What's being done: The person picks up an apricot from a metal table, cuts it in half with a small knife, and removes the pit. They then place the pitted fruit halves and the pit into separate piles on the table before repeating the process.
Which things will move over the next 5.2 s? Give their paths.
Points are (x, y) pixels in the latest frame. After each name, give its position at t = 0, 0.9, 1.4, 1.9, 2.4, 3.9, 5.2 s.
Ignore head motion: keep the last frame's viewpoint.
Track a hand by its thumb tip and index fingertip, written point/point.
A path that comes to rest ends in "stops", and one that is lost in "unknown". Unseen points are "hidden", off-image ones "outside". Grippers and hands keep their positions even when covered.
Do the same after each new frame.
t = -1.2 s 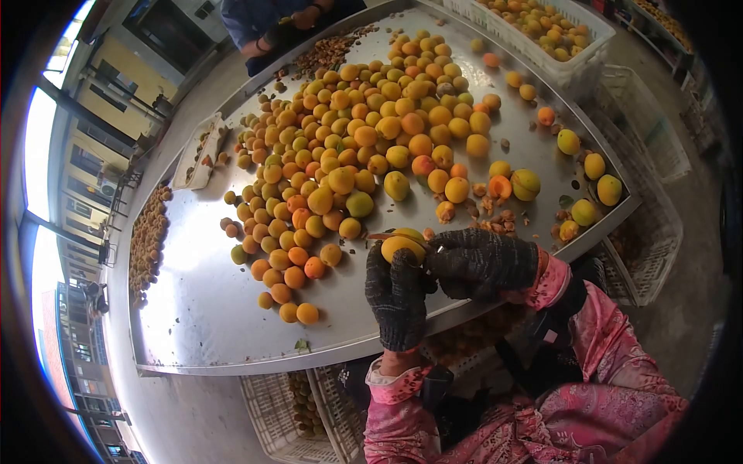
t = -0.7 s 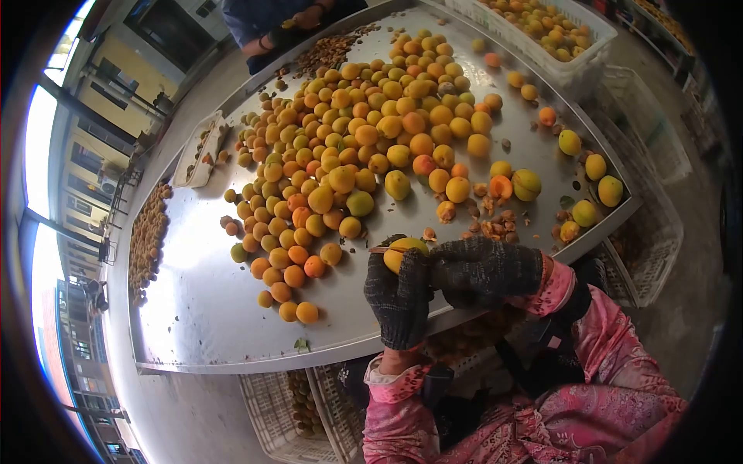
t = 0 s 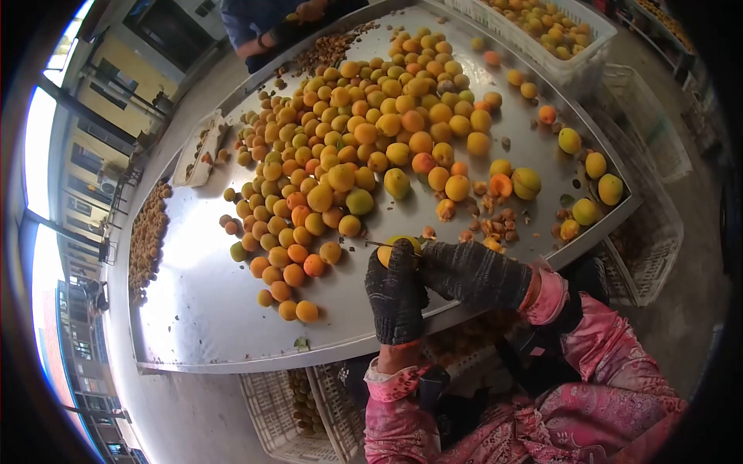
yellow-green apricot: (399, 249) (402, 247) (398, 251) (390, 251) (433, 272) (433, 248) (419, 258)
small curved knife with red handle: (418, 253) (418, 253) (418, 262) (415, 265) (436, 236) (447, 217) (515, 169)
left hand: (396, 245)/(409, 249) (398, 251)/(412, 249) (369, 245)/(398, 245) (373, 249)/(393, 250) (430, 272)/(429, 252) (428, 266)/(419, 240) (395, 247)/(422, 232)
right hand: (432, 284)/(412, 265) (427, 282)/(410, 270) (437, 285)/(428, 261) (431, 296)/(417, 282) (446, 298)/(424, 242) (446, 266)/(439, 232) (490, 165)/(476, 152)

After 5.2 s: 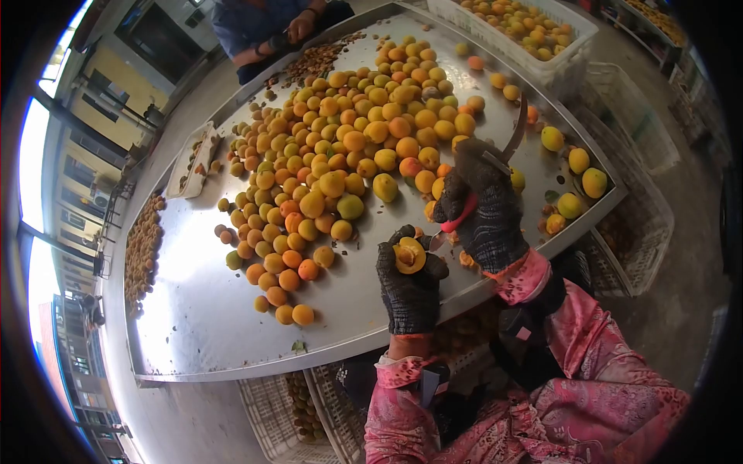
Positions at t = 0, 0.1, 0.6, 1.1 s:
small curved knife with red handle: (495, 166) (493, 163) (491, 180) (469, 168)
left hand: (385, 246)/(411, 231) (395, 247)/(414, 232) (434, 250)/(410, 236) (422, 252)/(414, 242)
right hand: (469, 163)/(457, 152) (464, 163)/(451, 152) (460, 174)/(454, 163) (442, 175)/(437, 167)

